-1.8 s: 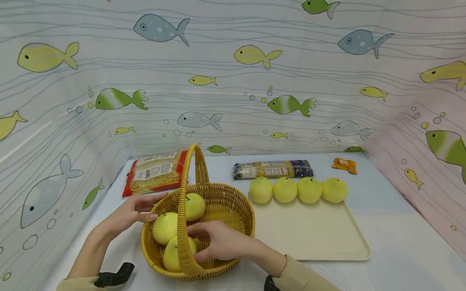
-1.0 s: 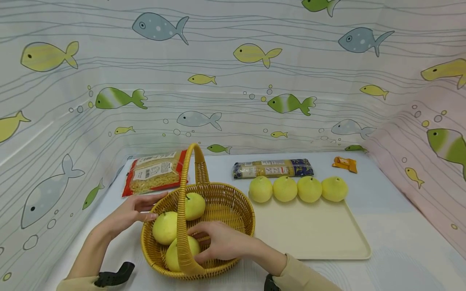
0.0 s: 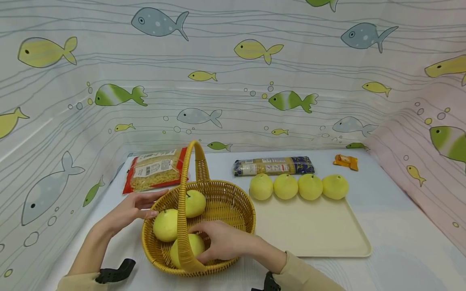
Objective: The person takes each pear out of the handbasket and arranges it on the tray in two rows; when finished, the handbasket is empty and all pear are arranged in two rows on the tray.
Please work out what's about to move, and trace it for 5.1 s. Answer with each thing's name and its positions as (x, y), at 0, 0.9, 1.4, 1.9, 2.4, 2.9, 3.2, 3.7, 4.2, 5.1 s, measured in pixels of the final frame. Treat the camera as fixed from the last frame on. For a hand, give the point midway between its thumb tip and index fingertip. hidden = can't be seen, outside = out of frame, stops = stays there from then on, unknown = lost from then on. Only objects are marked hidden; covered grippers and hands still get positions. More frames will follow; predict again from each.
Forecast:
yellow pear: (186, 251) (192, 241) (198, 233) (200, 232) (208, 221) (217, 208) (223, 201) (231, 196) (241, 188) (266, 188)
right hand: (185, 249) (187, 242) (193, 233) (195, 231) (205, 219) (214, 205) (222, 198) (229, 192) (239, 185) (268, 185)

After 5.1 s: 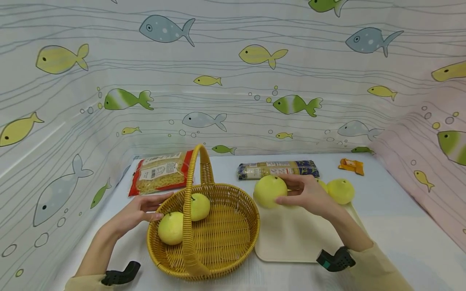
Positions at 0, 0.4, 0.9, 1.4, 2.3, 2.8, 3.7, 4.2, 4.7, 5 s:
yellow pear: (270, 192) (277, 194) (274, 209) (273, 219) (271, 216) stops
right hand: (272, 188) (277, 191) (272, 206) (272, 216) (271, 215) (272, 214) (275, 207) (278, 197) (275, 192) (271, 190)

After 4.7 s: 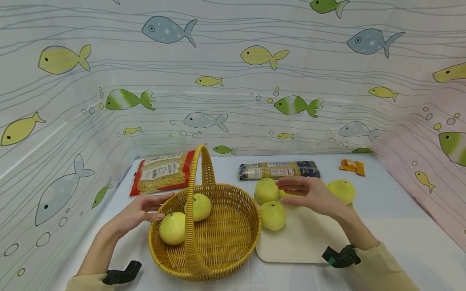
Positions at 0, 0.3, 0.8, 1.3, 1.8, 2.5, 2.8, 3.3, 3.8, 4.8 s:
right hand: (276, 193) (272, 190) (251, 195) (220, 203) (191, 206) (195, 204) (196, 208) (195, 211) (197, 212) (197, 215)

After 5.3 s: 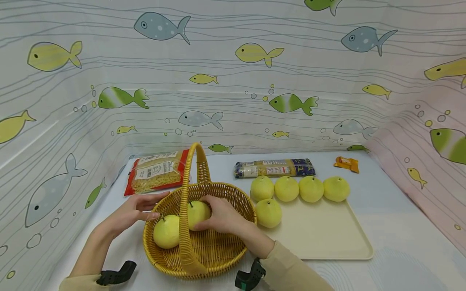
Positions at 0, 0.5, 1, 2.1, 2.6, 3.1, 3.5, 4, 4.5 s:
yellow pear with dark stem: (196, 215) (196, 217) (196, 220) (207, 217) (210, 216) (215, 208) (225, 199) (237, 189) (242, 188)
right hand: (191, 215) (190, 217) (190, 221) (198, 218) (201, 215) (207, 206) (218, 195) (229, 187) (235, 186)

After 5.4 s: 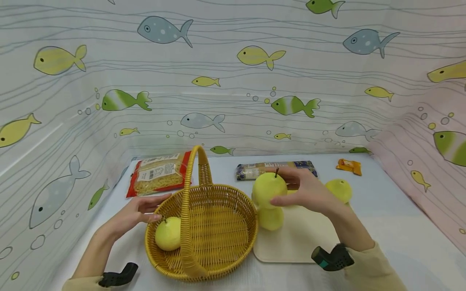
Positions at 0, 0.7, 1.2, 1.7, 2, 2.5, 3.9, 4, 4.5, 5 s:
yellow pear with dark stem: (269, 190) (290, 193) (294, 201) (296, 209) (298, 213) stops
right hand: (264, 187) (284, 191) (289, 199) (292, 207) (293, 213) (294, 217) (297, 211) (297, 211) (299, 210) (301, 197)

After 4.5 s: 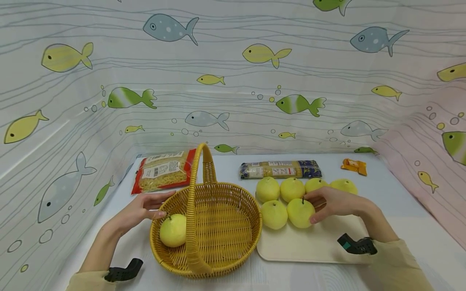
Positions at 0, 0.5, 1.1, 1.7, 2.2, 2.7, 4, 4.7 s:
right hand: (303, 209) (306, 197) (298, 185) (287, 189) (268, 196) (234, 203) (174, 217) (172, 226)

